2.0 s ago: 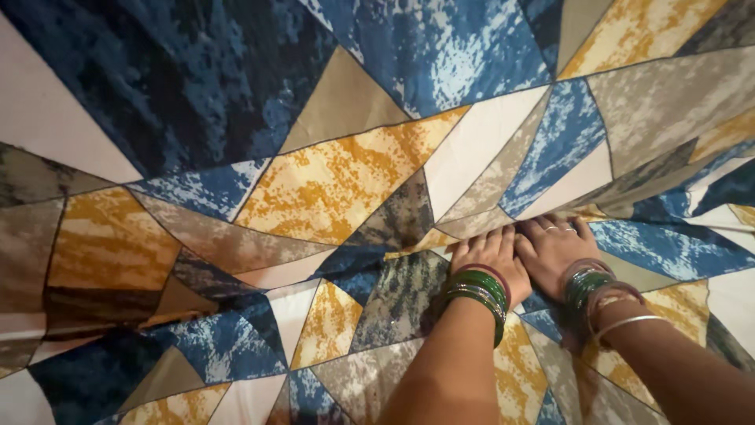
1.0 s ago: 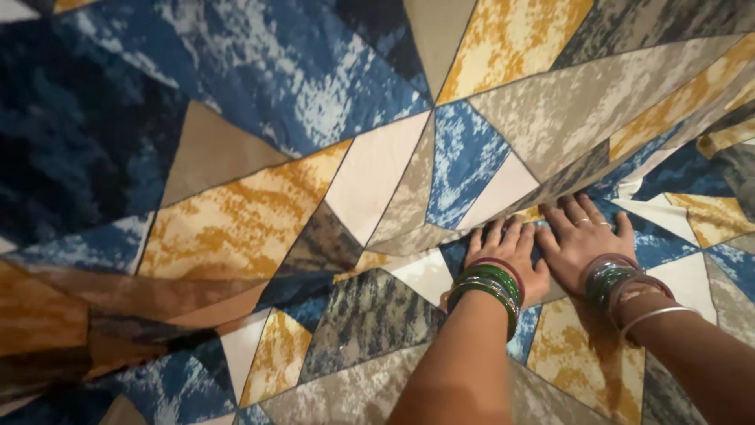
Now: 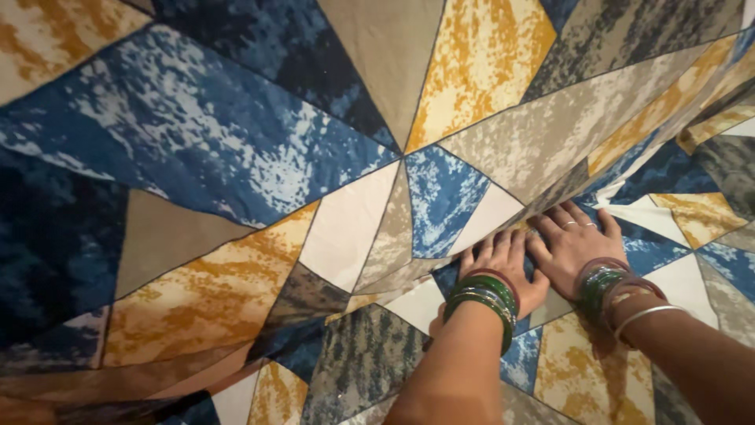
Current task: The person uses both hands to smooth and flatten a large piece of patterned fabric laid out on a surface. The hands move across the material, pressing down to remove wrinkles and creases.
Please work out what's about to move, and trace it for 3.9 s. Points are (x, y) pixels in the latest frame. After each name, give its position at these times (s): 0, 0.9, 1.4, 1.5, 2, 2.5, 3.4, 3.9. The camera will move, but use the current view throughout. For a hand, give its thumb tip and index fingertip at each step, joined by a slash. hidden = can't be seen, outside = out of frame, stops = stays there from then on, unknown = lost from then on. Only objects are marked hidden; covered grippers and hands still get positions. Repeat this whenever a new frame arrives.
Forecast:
geometric patterned fabric sofa cover: (458, 283) (468, 285) (464, 299) (460, 300) (463, 303) (464, 296) stops
left hand: (541, 273)/(516, 224) (573, 263)/(542, 226) (619, 236)/(590, 201) (616, 231)/(586, 198) (608, 215)/(581, 186) (651, 238)/(613, 204) (663, 183)/(629, 158) (653, 185)/(617, 151)
right hand: (535, 245)/(538, 216) (580, 260)/(583, 215) (610, 218)/(598, 185) (605, 215)/(594, 186) (603, 210)/(587, 192) (647, 224)/(640, 186) (650, 166)/(643, 143) (682, 165)/(686, 134)

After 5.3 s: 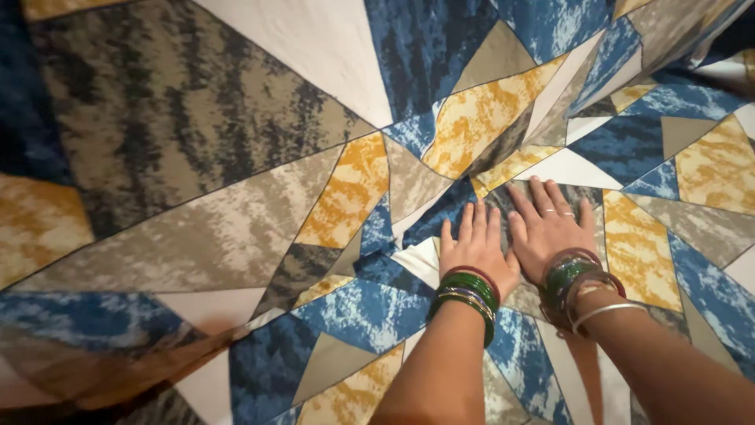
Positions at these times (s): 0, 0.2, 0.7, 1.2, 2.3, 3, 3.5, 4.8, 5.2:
geometric patterned fabric sofa cover: (271, 360) (271, 360) (271, 362) (268, 362) (271, 368) (258, 409) outside outside outside
left hand: (512, 248)/(492, 205) (513, 280)/(501, 234) (526, 386)/(519, 331) outside outside outside outside outside outside
right hand: (515, 218)/(514, 184) (518, 245)/(533, 207) (537, 346)/(576, 305) outside/(578, 403) outside/(577, 405) outside outside outside outside

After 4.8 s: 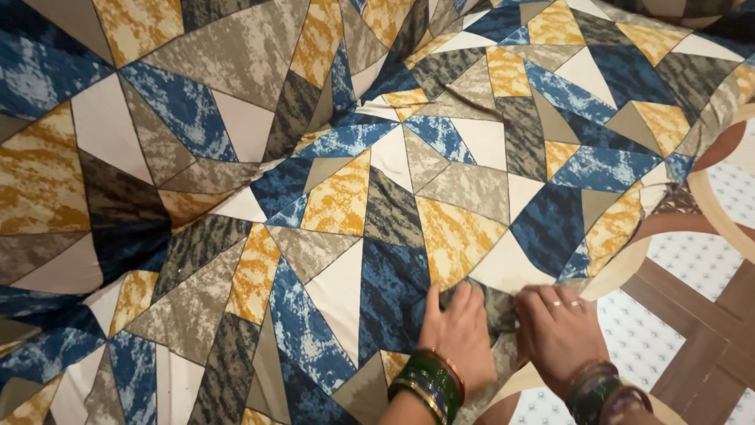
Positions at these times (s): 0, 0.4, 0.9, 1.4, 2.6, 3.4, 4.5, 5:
left hand: (489, 342)/(476, 303) (502, 344)/(489, 319) (473, 241)/(468, 202) (479, 245)/(461, 207) (466, 243)/(455, 208) (470, 243)/(459, 207) (505, 186)/(494, 155) (505, 192)/(497, 160)
right hand: (524, 324)/(518, 296) (523, 325)/(522, 307) (490, 231)/(503, 195) (563, 216)/(602, 198) (452, 182)/(468, 150) (534, 179)/(571, 160) (534, 184)/(569, 165) (536, 186)/(569, 165)

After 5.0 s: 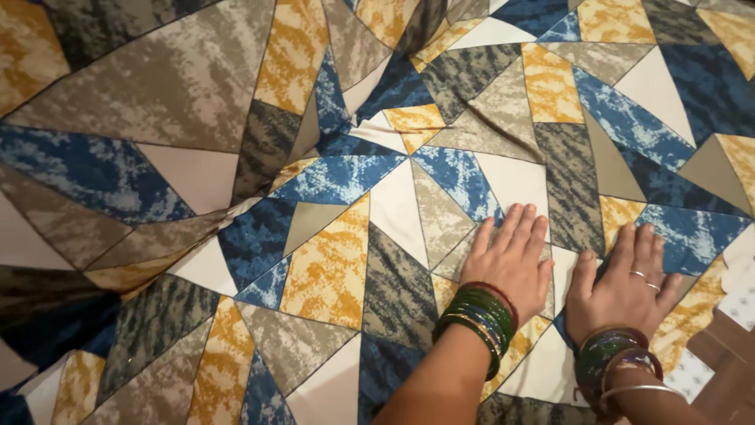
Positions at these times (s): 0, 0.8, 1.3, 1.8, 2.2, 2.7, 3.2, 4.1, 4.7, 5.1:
geometric patterned fabric sofa cover: (256, 238) (266, 234) (267, 235) (281, 228) (290, 205) (313, 180) (340, 154) (310, 181) (343, 149) (389, 136)
left hand: (548, 263)/(538, 216) (519, 177)/(501, 135) (592, 189)/(576, 144) (591, 152)/(575, 117) (652, 149)/(635, 107) (645, 146)/(634, 107) (629, 157)/(617, 119) (650, 144)/(633, 106) (710, 117)/(700, 81) (730, 114)/(712, 74)
right hand: (589, 254)/(633, 225) (517, 165)/(526, 127) (696, 197)/(750, 190) (595, 119)/(621, 85) outside (733, 112)/outside (624, 92)/(642, 63) (737, 117)/outside (734, 121)/outside (736, 120)/outside

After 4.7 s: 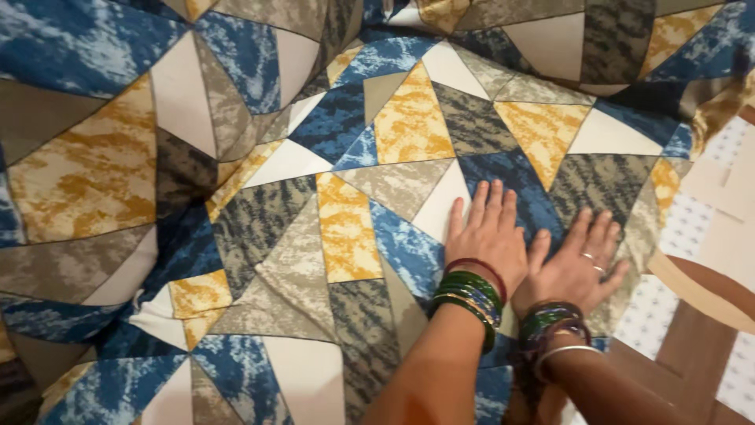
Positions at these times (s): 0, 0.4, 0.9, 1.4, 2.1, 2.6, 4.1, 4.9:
geometric patterned fabric sofa cover: (53, 407) (84, 404) (124, 362) (118, 362) (135, 356) (123, 357) outside outside
left hand: (520, 231)/(506, 189) (533, 232)/(511, 186) (530, 236)/(508, 188) (539, 227)/(513, 180) (625, 221)/(602, 169) (561, 206)/(534, 161) (534, 329)/(515, 266) (448, 378)/(433, 314)
right hand: (543, 233)/(590, 211) (544, 234)/(588, 209) (635, 173)/(671, 156) (662, 166)/(677, 174) (686, 155)/(702, 157) (598, 151)/(630, 125) (597, 237)/(661, 240) (481, 316)/(546, 291)

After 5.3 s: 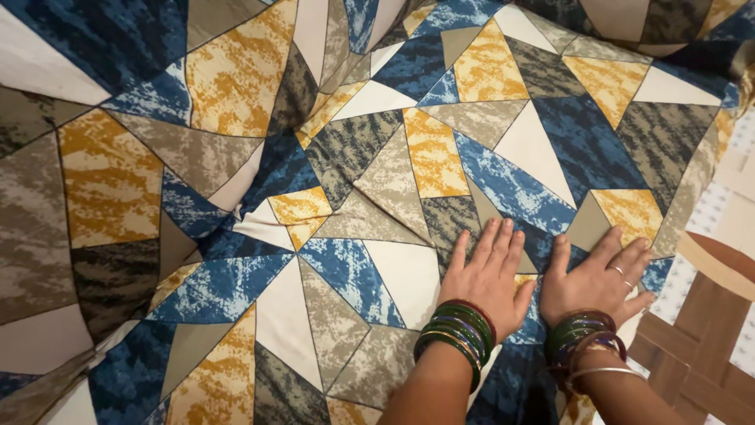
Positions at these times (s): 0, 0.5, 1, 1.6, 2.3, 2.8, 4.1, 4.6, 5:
geometric patterned fabric sofa cover: (130, 368) (129, 383) (128, 387) (118, 389) (113, 395) (109, 397) (106, 412) outside outside
left hand: (531, 282)/(516, 229) (533, 306)/(522, 256) (551, 401)/(536, 337) (387, 331)/(374, 286) (292, 387)/(277, 343) (241, 420)/(213, 376) outside outside outside
right hand: (561, 238)/(622, 229) (555, 242)/(621, 230) (581, 312)/(646, 313) (406, 293)/(434, 243) (348, 419)/(341, 354) outside/(255, 365) outside outside outside

